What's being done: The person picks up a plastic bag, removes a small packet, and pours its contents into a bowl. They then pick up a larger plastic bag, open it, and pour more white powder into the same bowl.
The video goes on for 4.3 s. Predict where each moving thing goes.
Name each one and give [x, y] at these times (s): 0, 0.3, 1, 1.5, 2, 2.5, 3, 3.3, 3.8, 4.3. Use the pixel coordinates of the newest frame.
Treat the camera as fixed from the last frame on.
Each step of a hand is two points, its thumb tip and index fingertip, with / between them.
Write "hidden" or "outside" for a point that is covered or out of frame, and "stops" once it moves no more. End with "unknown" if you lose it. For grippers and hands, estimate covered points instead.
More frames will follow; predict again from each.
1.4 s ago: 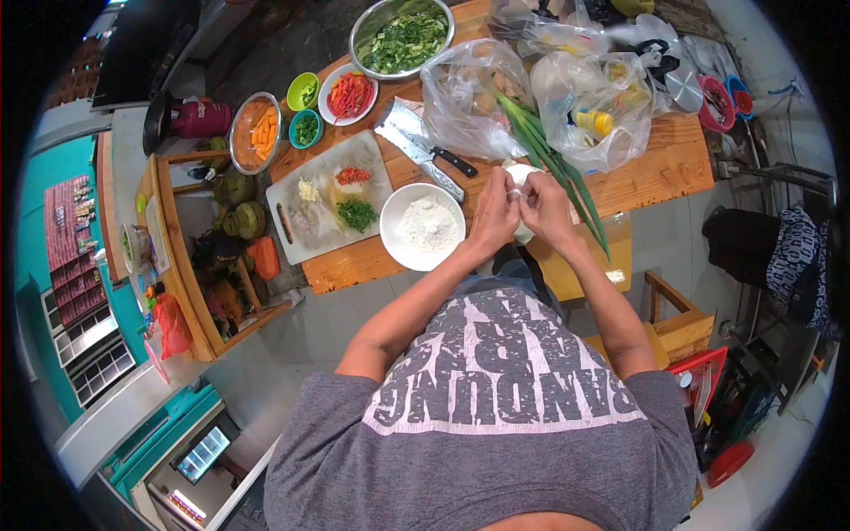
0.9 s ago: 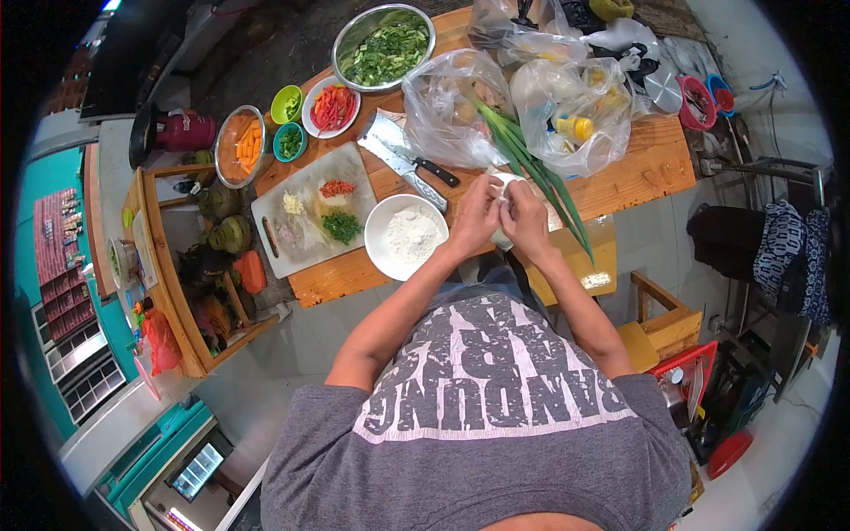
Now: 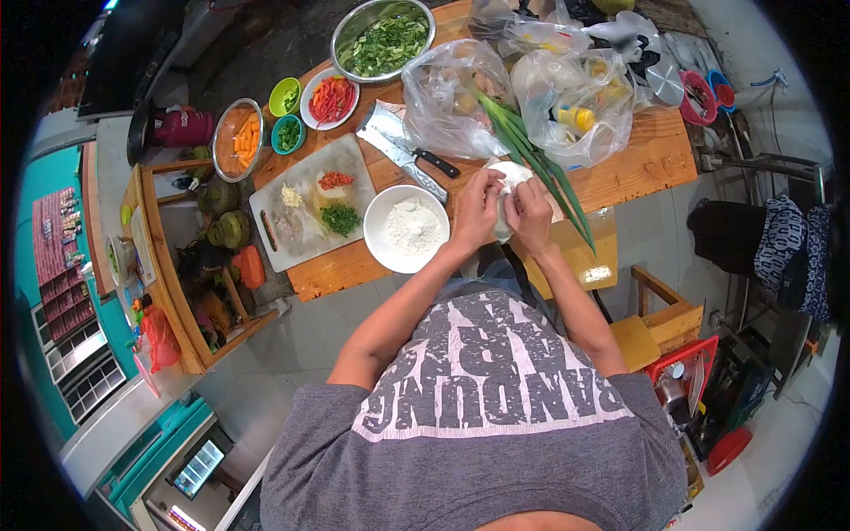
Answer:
bag of white flour: [507, 192] [509, 195] [509, 195] [506, 194] [503, 192] [497, 197] [501, 200] [506, 199] [544, 220] outside
clear plastic carrier bag with dark contents: [505, 16] [505, 16] [505, 16] [505, 16] [505, 16] [505, 16] [505, 16] outside outside outside
left hand: [496, 188]/[500, 177] [502, 196]/[509, 191] [500, 191]/[497, 188] [500, 198]/[492, 191] [509, 205]/[502, 205] [525, 88]/[510, 67] [512, 18]/[489, 22] [502, 39]/[497, 18] [479, 48]/outside [497, 44]/outside
right hand: [509, 197]/[516, 194] [515, 204]/[518, 201] [506, 204]/[516, 195] [507, 208]/[514, 191] [507, 208]/[506, 196] [490, 196]/[526, 156] [499, 207]/[521, 168] [506, 203]/[530, 164] [568, 232]/[574, 198] outside

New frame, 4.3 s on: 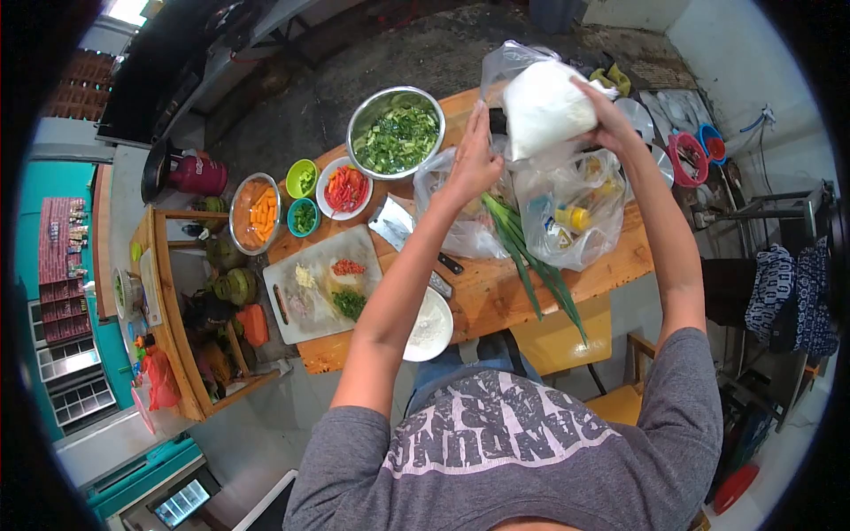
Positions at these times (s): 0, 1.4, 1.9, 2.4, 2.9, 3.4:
bag of white flour: [547, 108] [516, 92] [503, 86] stops
clear plastic carrier bag with dark contents: [511, 72] [523, 96] [508, 93] [500, 101] [498, 92] [498, 92]
left hand: [495, 154]/[482, 102] [503, 172]/[488, 131] [507, 200]/[507, 171] [404, 346]/[395, 320] [383, 394]/[374, 378] [304, 394]/[299, 387]
right hand: [574, 79]/[558, 87] [529, 82]/[524, 83] [513, 123]/[518, 115] [517, 120]/[518, 92] [461, 330]/[472, 301] [473, 327]/[475, 312]

